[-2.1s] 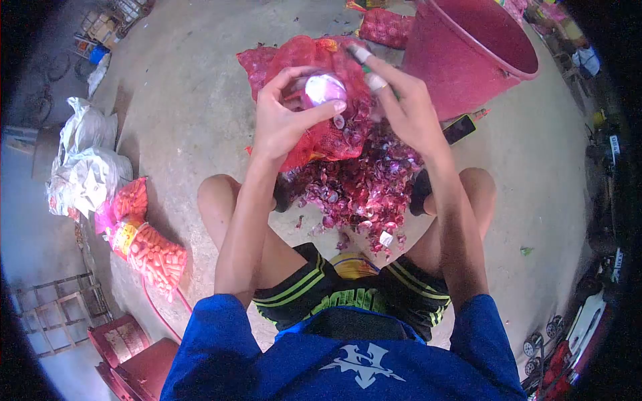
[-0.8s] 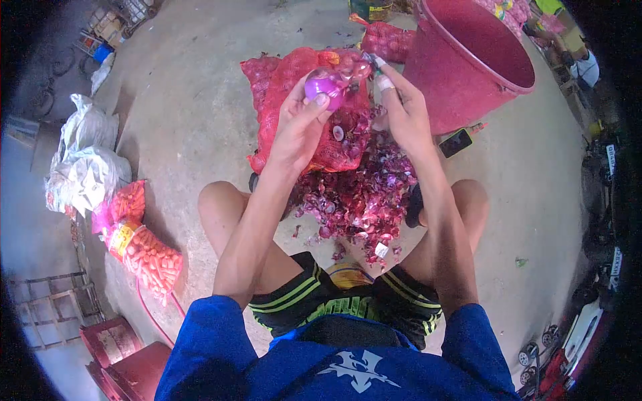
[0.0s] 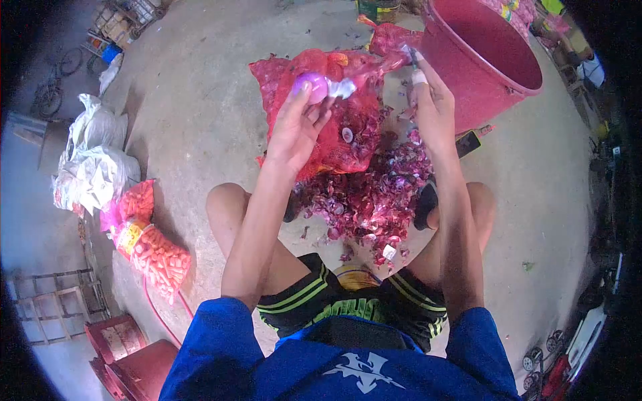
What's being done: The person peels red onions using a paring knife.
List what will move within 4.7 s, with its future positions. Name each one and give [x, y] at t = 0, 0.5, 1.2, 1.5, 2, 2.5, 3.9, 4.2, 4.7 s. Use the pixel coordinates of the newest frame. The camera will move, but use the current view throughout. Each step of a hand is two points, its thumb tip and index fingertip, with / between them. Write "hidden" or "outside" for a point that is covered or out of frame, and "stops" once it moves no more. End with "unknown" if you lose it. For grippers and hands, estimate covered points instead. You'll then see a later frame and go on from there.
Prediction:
green-handled paring knife: [413, 60] [425, 60] [353, 96] [373, 77] [372, 92] [363, 107] [434, 102] [431, 109] [422, 109]
red onion: [310, 88] [308, 93] [318, 89] [326, 88] [312, 78] [337, 98] hidden hidden hidden
left hand: [297, 81]/[315, 81] [299, 88]/[313, 84] [325, 106]/[306, 71] [330, 109]/[308, 67] [302, 90]/[293, 61] [335, 108]/[328, 75] [325, 149]/[322, 147] [297, 149]/[296, 139] [292, 149]/[290, 148]
right hand: [417, 74]/[415, 55] [427, 73]/[425, 55] [360, 110]/[347, 76] [382, 91]/[371, 64] [383, 105]/[387, 66] [375, 121]/[377, 67] [436, 131]/[435, 96] [433, 132]/[432, 101] [422, 132]/[420, 102]

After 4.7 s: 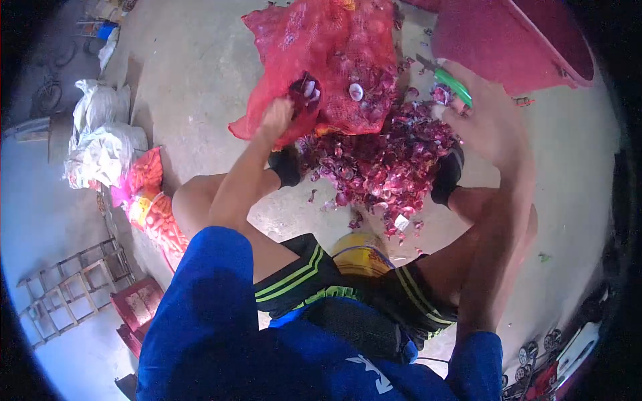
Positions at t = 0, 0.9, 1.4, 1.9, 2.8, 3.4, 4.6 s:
green-handled paring knife: [446, 79] [443, 84] [441, 81] [435, 87] [363, 79] [387, 73] [376, 57]
red onion: hidden hidden hidden [321, 112] [321, 76] [313, 58] [352, 91]
left hand: [291, 110]/[290, 108] [297, 146]/[299, 140] [303, 75]/[298, 68] [326, 133]/[323, 98] [330, 99]/[313, 41] [327, 80]/[303, 31] [348, 115]/[325, 48]
right hand: [444, 113]/[445, 67] [441, 112]/[444, 68] [437, 109]/[442, 67] [434, 114]/[432, 73] [381, 102]/[354, 55] [403, 94]/[404, 24] [388, 84]/[368, 26]

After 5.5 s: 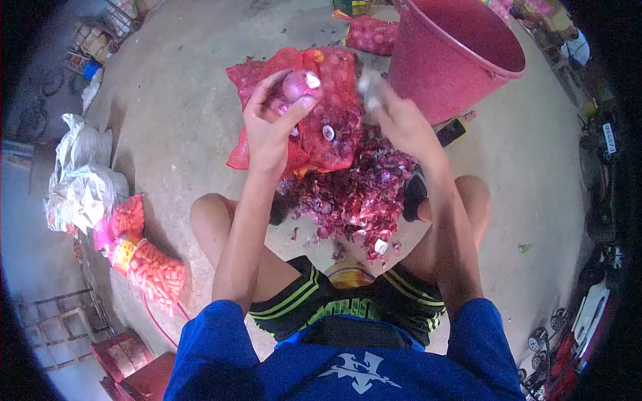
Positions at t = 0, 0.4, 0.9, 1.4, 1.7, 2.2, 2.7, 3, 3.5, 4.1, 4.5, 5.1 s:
green-handled paring knife: [367, 88] [360, 86] [339, 104] [339, 107] [340, 110] [336, 110] [357, 76] [337, 93] [331, 93] [333, 107] [342, 89] [344, 98]
red onion: [302, 87] [304, 83] [297, 89] [300, 89] [297, 90] [306, 97] [300, 92] [296, 93] [304, 93] [306, 91] [317, 96] [306, 86]
left hand: [312, 102]/[289, 70] [290, 87]/[290, 63] [311, 106]/[285, 67] [313, 109]/[292, 77] [301, 103]/[288, 79] [322, 109]/[292, 78] [319, 106]/[291, 80] [315, 109]/[286, 80] [322, 108]/[290, 82] [313, 108]/[294, 74] [314, 109]/[307, 82] [296, 93]/[301, 68]
right hand: [373, 103]/[371, 74] [373, 94]/[362, 74] [355, 119]/[340, 79] [353, 121]/[342, 78] [358, 121]/[345, 85] [346, 125]/[336, 79] [357, 90]/[347, 61] [348, 107]/[338, 78] [339, 109]/[328, 74] [352, 120]/[335, 77] [350, 106]/[337, 71] [358, 112]/[345, 71]

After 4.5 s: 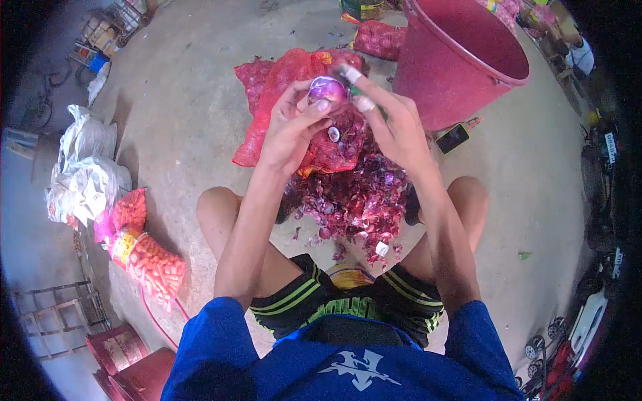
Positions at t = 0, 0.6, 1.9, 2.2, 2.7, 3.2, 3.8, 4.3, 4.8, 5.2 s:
green-handled paring knife: [352, 88] [353, 97] [343, 96] [346, 84] [374, 76] [344, 98] [366, 79] [346, 106] [363, 85] [379, 72]
red onion: [327, 94] [318, 84] [317, 91] [323, 92] [324, 94] [309, 92] [313, 93] [315, 97] [327, 105] [327, 102]
left hand: [325, 106]/[318, 81] [308, 90]/[312, 67] [323, 102]/[314, 77] [326, 101]/[318, 73] [323, 104]/[319, 71] [311, 100]/[303, 75] [313, 106]/[307, 80] [318, 110]/[311, 82] [327, 125]/[320, 81] [326, 113]/[318, 75]
right hand: [359, 105]/[348, 71] [367, 111]/[356, 72] [351, 112]/[341, 73] [357, 98]/[346, 70] [378, 85]/[371, 64] [354, 113]/[351, 73] [370, 90]/[371, 65] [359, 120]/[341, 85] [371, 100]/[355, 72] [382, 83]/[374, 60]

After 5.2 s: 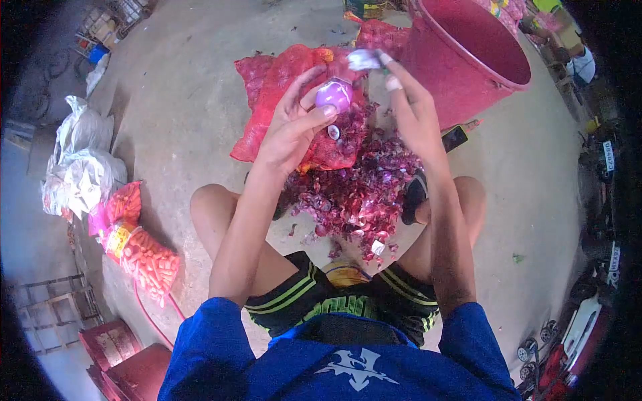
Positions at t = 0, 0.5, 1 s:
green-handled paring knife: [385, 70] [344, 97] [363, 78]
red onion: [333, 97] [320, 88] [326, 92]
left hand: [332, 109]/[324, 71] [323, 100]/[312, 69] [327, 103]/[321, 70]
right hand: [388, 82]/[381, 58] [356, 113]/[346, 74] [370, 92]/[363, 62]

